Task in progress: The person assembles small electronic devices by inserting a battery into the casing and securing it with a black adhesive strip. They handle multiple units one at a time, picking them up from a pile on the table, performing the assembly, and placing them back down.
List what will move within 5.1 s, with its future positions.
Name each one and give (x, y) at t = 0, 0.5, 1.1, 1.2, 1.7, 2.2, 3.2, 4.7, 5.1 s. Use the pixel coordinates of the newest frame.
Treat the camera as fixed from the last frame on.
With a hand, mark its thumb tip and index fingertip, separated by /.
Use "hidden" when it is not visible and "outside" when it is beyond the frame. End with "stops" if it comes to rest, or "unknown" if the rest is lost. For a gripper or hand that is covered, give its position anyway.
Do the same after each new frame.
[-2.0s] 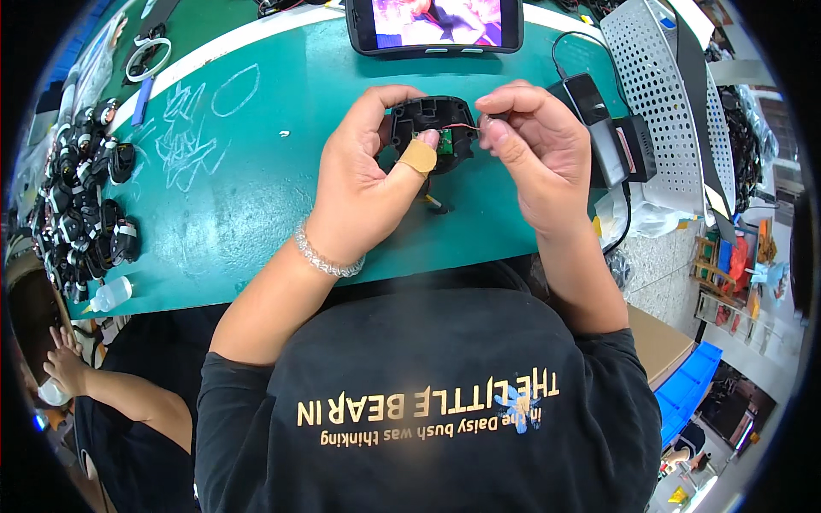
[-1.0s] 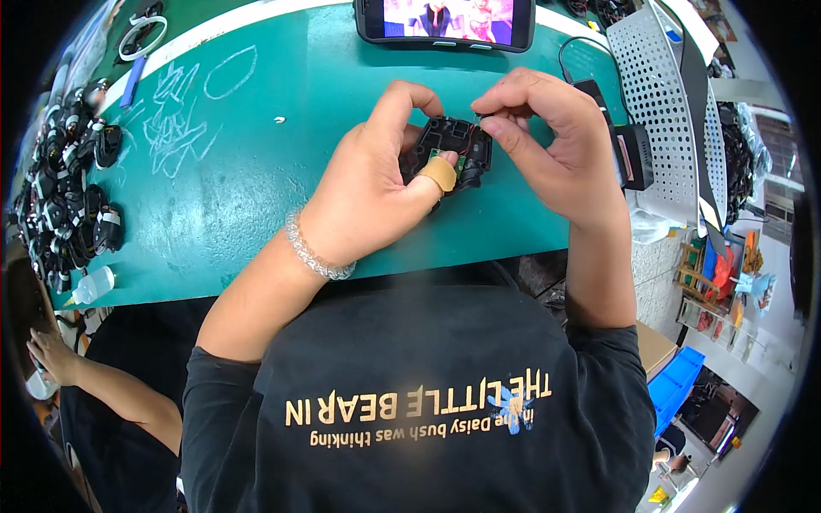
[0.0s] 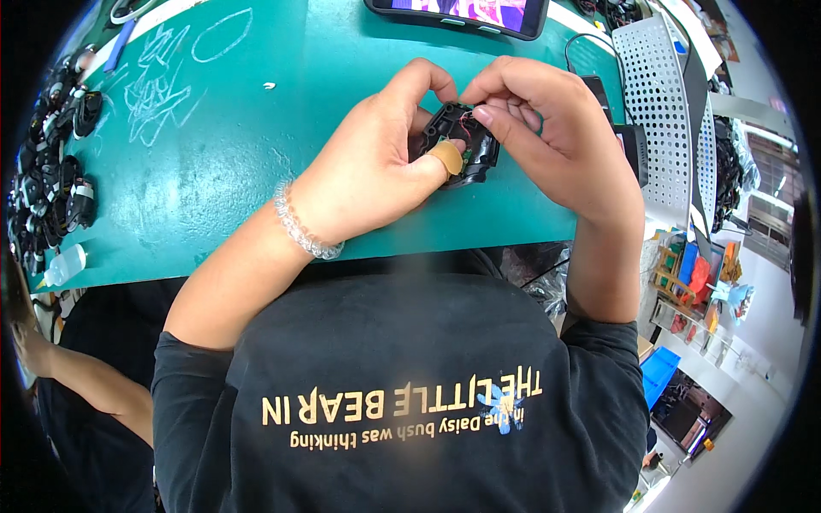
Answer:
black device casing with circuit board: (459, 141) (459, 146) (454, 133) (454, 133) (456, 139) (454, 137) (453, 132) (444, 123) (450, 137)
left hand: (460, 150)/(449, 106) (448, 154)/(445, 110) (444, 141)/(439, 96) (446, 142)/(439, 96) (449, 145)/(444, 100) (443, 144)/(440, 102) (441, 144)/(435, 99) (451, 143)/(443, 112) (440, 158)/(453, 134)
right hand: (491, 110)/(483, 98) (497, 119)/(499, 108) (471, 108)/(474, 108) (472, 107)/(475, 109) (476, 111)/(480, 115) (472, 107)/(477, 113) (471, 120)/(478, 104) (456, 121)/(474, 97) (460, 141)/(482, 115)

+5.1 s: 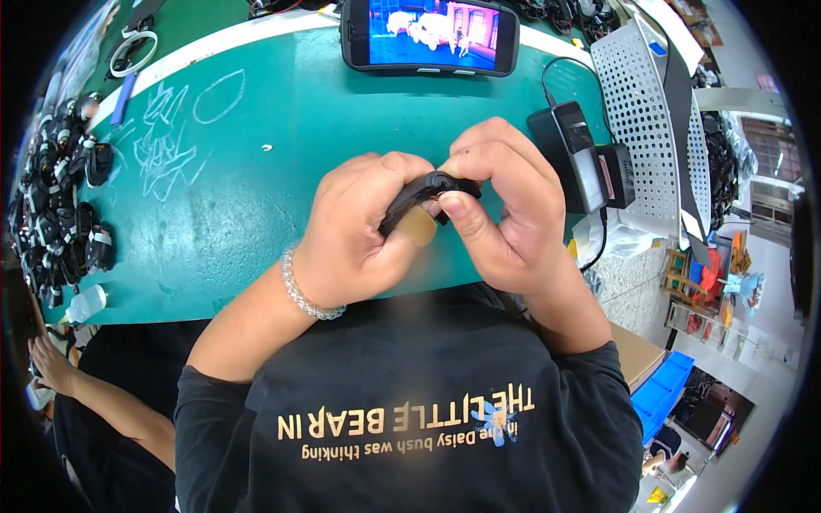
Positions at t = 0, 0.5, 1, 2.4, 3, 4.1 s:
black device casing with circuit board: (426, 194) (415, 173) (410, 169) (416, 172) (432, 178) (403, 157)
left hand: (422, 211)/(430, 189) (426, 185)/(417, 159) (420, 189)/(405, 161) (418, 196)/(408, 150) (415, 205)/(409, 163) (413, 173)/(403, 151)
right hand: (434, 198)/(451, 172) (422, 173)/(445, 146) (418, 165)/(436, 146) (430, 159)/(431, 147) (435, 168)/(433, 161) (417, 152)/(427, 136)

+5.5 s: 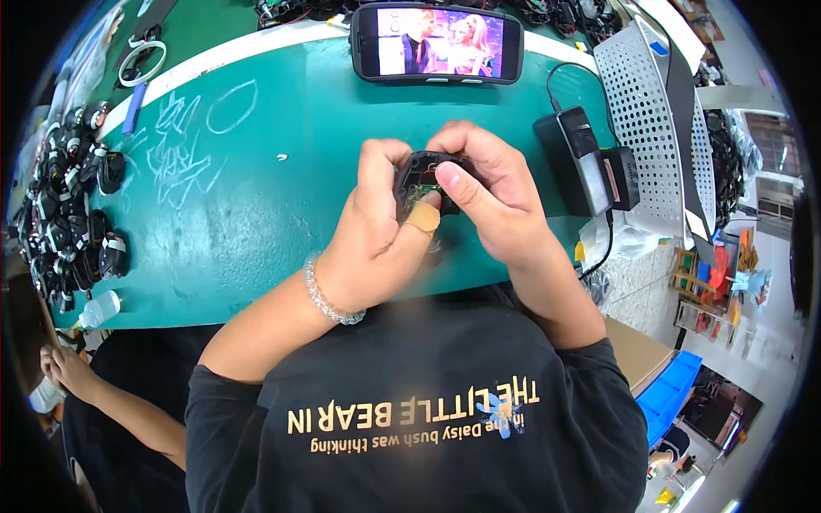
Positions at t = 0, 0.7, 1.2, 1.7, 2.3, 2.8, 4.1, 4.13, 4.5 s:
black device casing with circuit board: (430, 181) (429, 184) (420, 175) (423, 177) (425, 182) (446, 199) (386, 135) stops
left hand: (431, 203)/(414, 162) (431, 204)/(409, 169) (425, 197)/(407, 157) (426, 195)/(410, 160) (430, 200)/(411, 168) (428, 220)/(428, 186) (348, 127)/(377, 101) (349, 127)/(375, 99) (352, 127)/(361, 95)
right hand: (437, 170)/(431, 166) (431, 175)/(431, 173) (430, 170)/(439, 143) (432, 172)/(447, 148) (433, 178)/(447, 154) (446, 217)/(449, 187) (401, 192)/(419, 142) (401, 190)/(418, 145) (409, 191)/(432, 159)

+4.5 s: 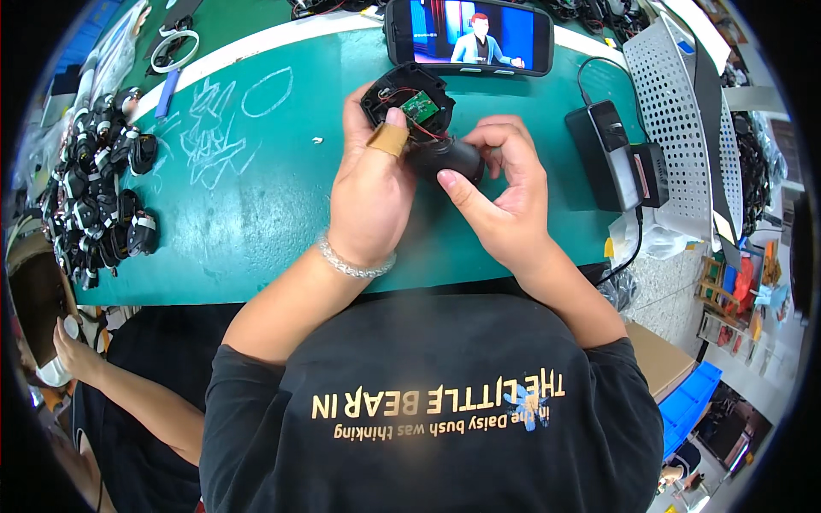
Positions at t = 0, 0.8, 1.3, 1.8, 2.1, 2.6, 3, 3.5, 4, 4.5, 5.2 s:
black device casing with circuit board: (422, 122) (430, 133) (462, 129) (479, 152) (473, 141) (467, 140) (453, 187) (453, 193) (454, 203) (454, 200) (454, 196)
small silver battery with yellow tape: hidden hidden hidden hidden hidden (376, 126) (391, 126) (445, 148) (453, 154) (464, 159) (468, 134)
left hand: (389, 110)/(398, 80) (396, 108)/(373, 91) (464, 145)/(449, 102) (464, 163)/(467, 133) (430, 153)/(429, 116) (392, 139)/(390, 121) (412, 136)/(390, 119) (460, 158)/(448, 145) (457, 164)/(439, 163) (459, 168)/(447, 161) (456, 151)/(460, 127)
right hand: (443, 175)/(467, 145) (472, 163)/(483, 126) (531, 129)/(500, 113) (483, 159)/(491, 127) (474, 127)/(473, 112) (471, 127)/(467, 118) (452, 171)/(439, 154) (445, 168)/(448, 146) (464, 159)/(470, 124) (450, 177)/(458, 136) (479, 158)/(487, 115)

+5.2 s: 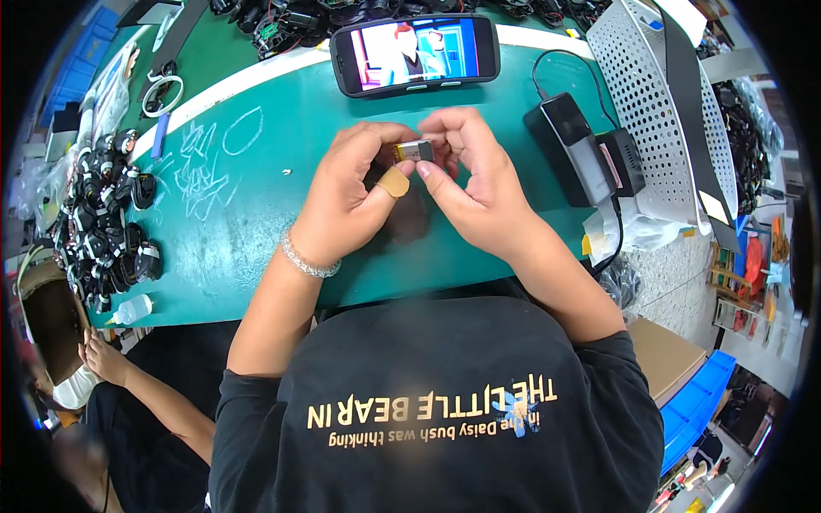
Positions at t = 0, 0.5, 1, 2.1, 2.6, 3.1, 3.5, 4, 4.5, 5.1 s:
black device casing with circuit board: (407, 212) (396, 196) (389, 195) (409, 201) (394, 194) (395, 196) (392, 197) (395, 197) (393, 201) (393, 204)
small silver battery with yellow tape: (413, 151) (363, 150) (364, 145) (376, 141) (362, 129) (368, 123) stops
long black adhesive foam sheet: (686, 96) (697, 136) (692, 132) (693, 113) (683, 90) (683, 83) (681, 80) stops
left hand: (404, 169)/(405, 146) (366, 158)/(366, 149) (359, 152)/(360, 144) (378, 150)/(371, 144) (363, 141)/(356, 133) (374, 133)/(368, 130) stops
right hand: (426, 173)/(427, 131) (757, 231)/(758, 224) (720, 226)/(727, 219) (729, 227)/(730, 229) (727, 224)/(731, 223) (733, 209)/(733, 215) (742, 200)/(739, 204) (746, 201)/(745, 202) (738, 204)/(737, 204) (725, 225)/(724, 215)

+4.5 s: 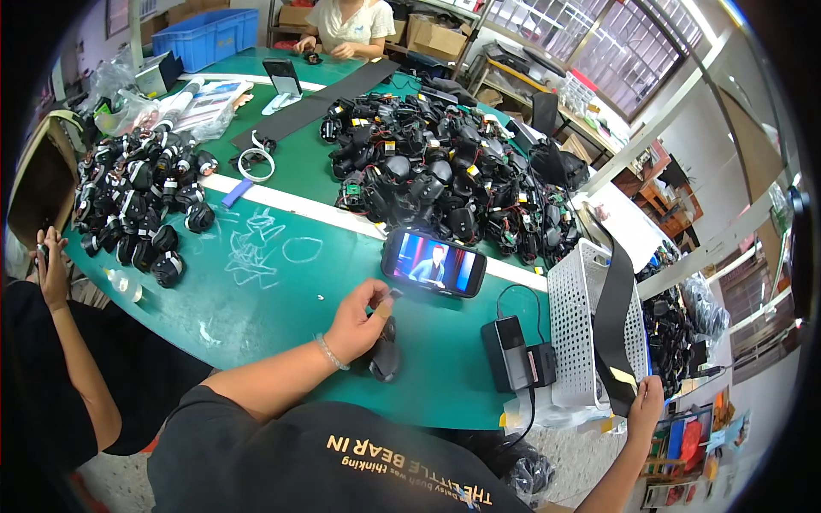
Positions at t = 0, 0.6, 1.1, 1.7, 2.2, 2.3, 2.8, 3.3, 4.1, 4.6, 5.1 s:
black device casing with circuit board: (382, 350) (380, 352) (386, 354) (386, 354) (385, 354) (385, 356) (383, 351) (371, 337) (383, 348) stops
small silver battery with yellow tape: (391, 295) (389, 291) (397, 288) (398, 288) (398, 286) (398, 288) (383, 286) (369, 283) (382, 293) (387, 293) (389, 293)
long black adhesive foam sheet: (614, 301) (614, 299) (615, 313) (617, 317) (617, 307) (617, 308) (611, 317) stops
small black adhesive strip: hidden hidden hidden hidden hidden hidden hidden (575, 428) (588, 405) (595, 406) (600, 412)
left hand: (392, 302)/(386, 299) (390, 301)/(386, 295) (396, 296)/(391, 290) (397, 296)/(392, 290) (396, 295)/(390, 290) (396, 296)/(391, 291) (381, 297)/(378, 288) (367, 286)/(370, 282) (379, 301)/(376, 292) (383, 301)/(381, 293) (384, 301)/(383, 294)
right hand: (645, 385)/(644, 386) (629, 402)/(630, 396) (624, 406)/(625, 400) (618, 416)/(624, 409) (632, 394)/(635, 391) (634, 395)/(638, 392) (631, 406)/(634, 397) (579, 433)/(598, 417) (597, 406)/(601, 391) (605, 410)/(610, 399) (607, 415)/(616, 403)

